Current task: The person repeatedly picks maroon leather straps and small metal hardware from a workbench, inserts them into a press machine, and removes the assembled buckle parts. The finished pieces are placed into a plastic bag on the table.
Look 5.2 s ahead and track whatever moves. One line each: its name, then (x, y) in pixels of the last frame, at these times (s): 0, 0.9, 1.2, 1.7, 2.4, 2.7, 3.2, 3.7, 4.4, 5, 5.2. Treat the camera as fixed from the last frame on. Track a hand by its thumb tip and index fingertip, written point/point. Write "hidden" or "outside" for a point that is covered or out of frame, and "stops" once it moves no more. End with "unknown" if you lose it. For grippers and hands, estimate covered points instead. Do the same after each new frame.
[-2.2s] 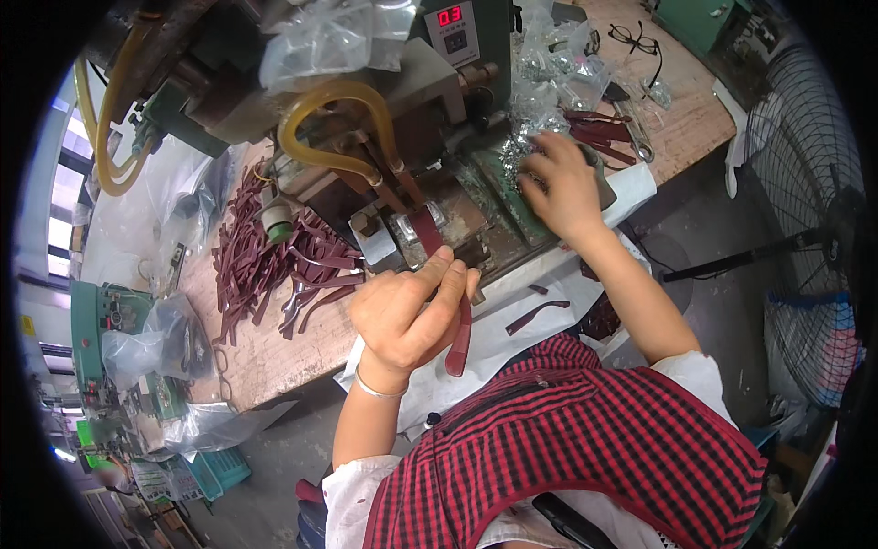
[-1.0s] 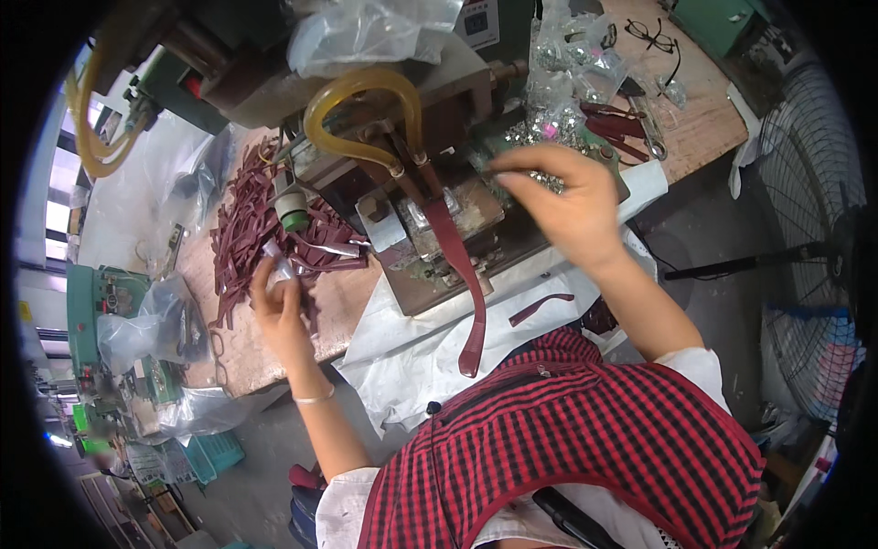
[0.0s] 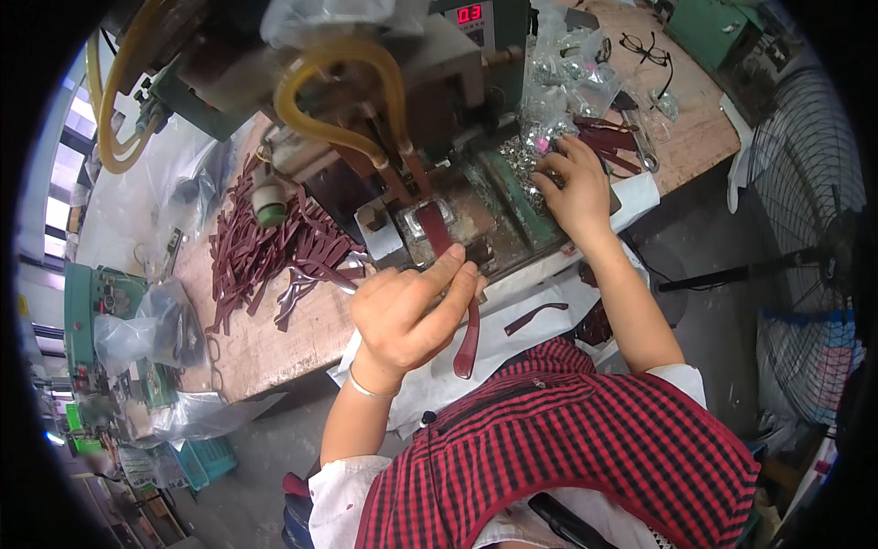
maroon strap-shaped piece: (465, 285) (463, 285) (463, 285) (458, 281) (549, 311) (549, 311) (549, 311) (549, 311) (549, 311) hidden hidden
maroon strap-shaped piece: hidden hidden (305, 297) (278, 283) (464, 282) (466, 283) (458, 277) (458, 277) hidden hidden hidden
maroon strap-shaped piece: hidden hidden hidden hidden hidden hidden (290, 285) (267, 270) (439, 306) (459, 283) (457, 285)
left hand: (470, 279)/(472, 271) (327, 271)/(308, 288) (305, 294)/(294, 305) (304, 267)/(308, 265) (475, 264)/(469, 261) (460, 318)/(461, 298) (308, 296)/(290, 306) (287, 264)/(286, 262) (456, 297)/(443, 292) (462, 282)/(461, 276) (325, 331)/(321, 325)
right hand: (541, 179)/(544, 164) (533, 157)/(533, 148) (571, 185)/(568, 173) (438, 199)/(439, 165) (545, 178)/(550, 165) (549, 166)/(556, 163) (527, 161)/(528, 157) (484, 190)/(478, 173) (457, 216)/(449, 176) (506, 153)/(506, 143) (546, 168)/(549, 158)

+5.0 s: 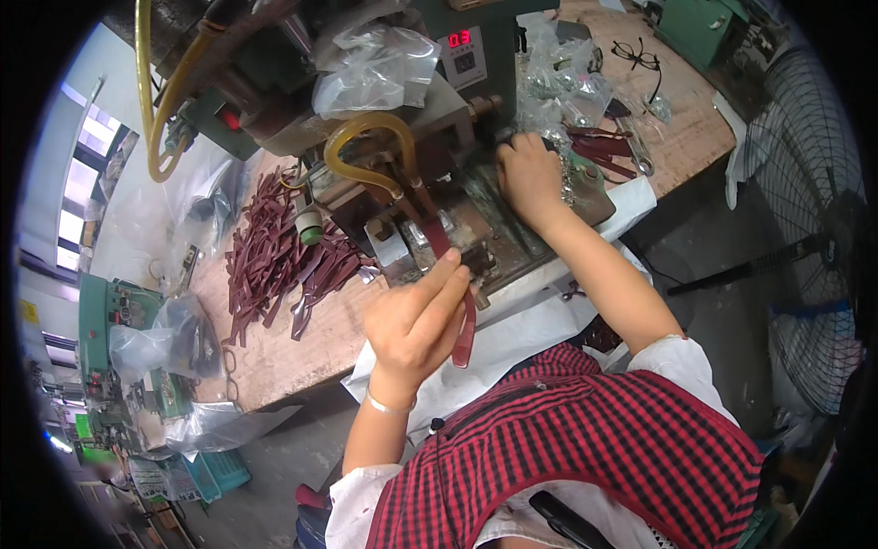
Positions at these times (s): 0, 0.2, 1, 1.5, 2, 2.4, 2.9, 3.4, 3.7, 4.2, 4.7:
maroon strap-shaped piece: (461, 285) (459, 288) (459, 288) (469, 279) (538, 302) hidden hidden hidden hidden hidden hidden
maroon strap-shaped piece: hidden hidden (283, 274) (282, 295) (461, 289) (462, 290) (461, 287) (461, 287) (461, 287) (461, 287) hidden
maroon strap-shaped piece: hidden hidden hidden hidden hidden hidden hidden hidden (300, 288) (452, 279) (459, 292)
left hand: (464, 286)/(462, 279) (339, 336)/(335, 330) (291, 277)/(285, 273) (293, 279)/(294, 272) (467, 282)/(467, 275) (466, 287)/(463, 276) (328, 280)/(329, 274) (281, 269)/(270, 254) (300, 280)/(313, 279) (454, 277)/(459, 264) (468, 281)/(470, 279)
right hand: (505, 166)/(504, 157) (542, 178)/(544, 168) (496, 203)/(491, 190) (433, 212)/(434, 176) (543, 192)/(547, 177) (544, 187)/(549, 179) (515, 160)/(513, 154) (474, 201)/(467, 190) (446, 210)/(450, 179) (497, 194)/(490, 173) (523, 182)/(524, 172)

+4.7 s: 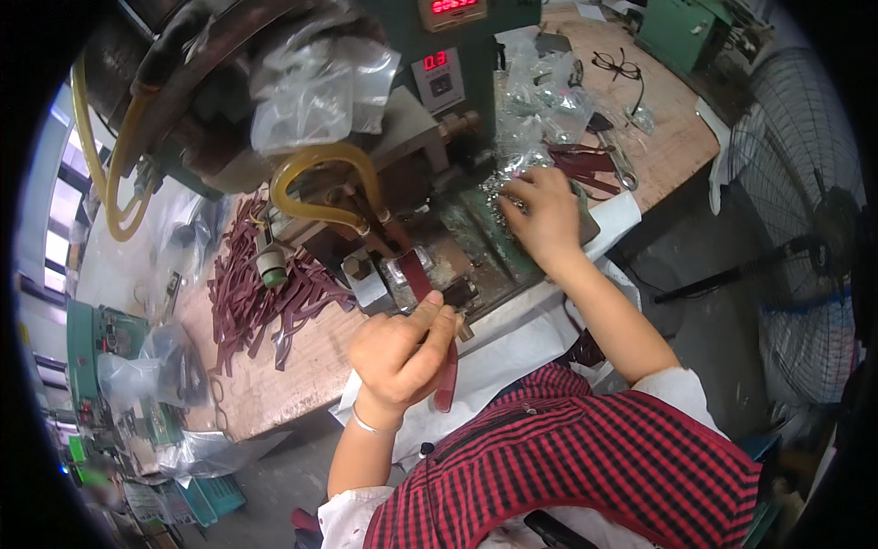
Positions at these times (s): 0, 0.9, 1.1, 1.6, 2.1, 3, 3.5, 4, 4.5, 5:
maroon strap-shaped piece: hidden hidden hidden (270, 328) (273, 311) (439, 323) (455, 317) (455, 317) (455, 317) (444, 311)
maroon strap-shaped piece: hidden hidden hidden hidden hidden hidden (293, 202) (293, 202) (309, 200) (260, 241)
pile of maroon straps: (261, 288) (261, 288) (261, 288) (261, 288) (261, 288) (261, 288) (261, 288) (278, 274) (266, 305) (266, 305)
left hand: (450, 314)/(452, 314) (289, 320)/(288, 312) (318, 311)/(317, 297) (276, 328)/(275, 327) (269, 305)/(282, 298) (457, 317)/(449, 316) (379, 317)/(360, 301) (274, 193)/(266, 194) (332, 191)/(325, 192) (270, 248)/(268, 244)
right hand: (505, 203)/(506, 193) (526, 206)/(530, 194) (524, 210)/(528, 198) (532, 204)/(538, 198) (430, 233)/(422, 224) (525, 201)/(530, 194) (549, 191)/(553, 182) (576, 204)/(578, 206) (516, 195)/(516, 183) (414, 243)/(417, 205)

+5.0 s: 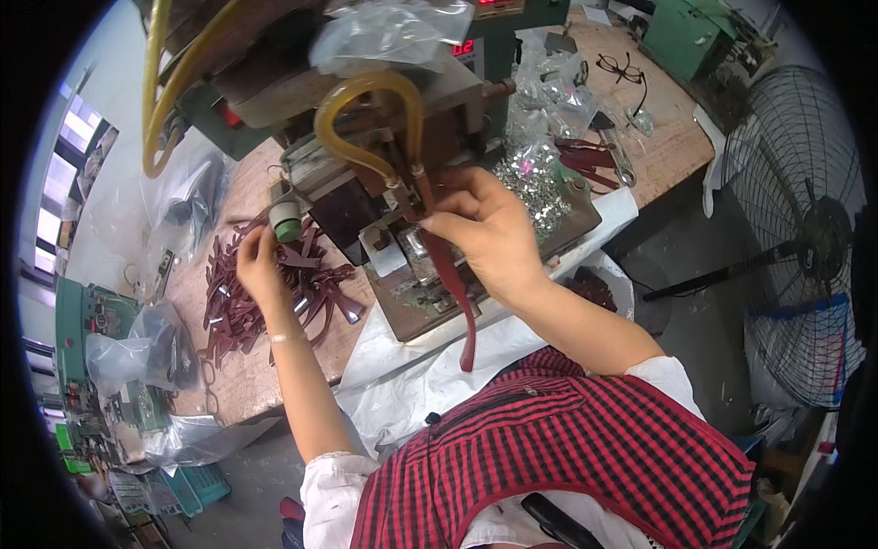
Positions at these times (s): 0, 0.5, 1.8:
maroon strap-shaped piece: (457, 288) (490, 371) (490, 371)
maroon strap-shaped piece: (257, 224) (449, 311) (505, 256)
left hand: (267, 231)/(265, 227) (469, 310)/(459, 302) (323, 207)/(280, 197)
right hand: (428, 222)/(430, 186) (553, 235)/(561, 214) (540, 193)/(537, 184)

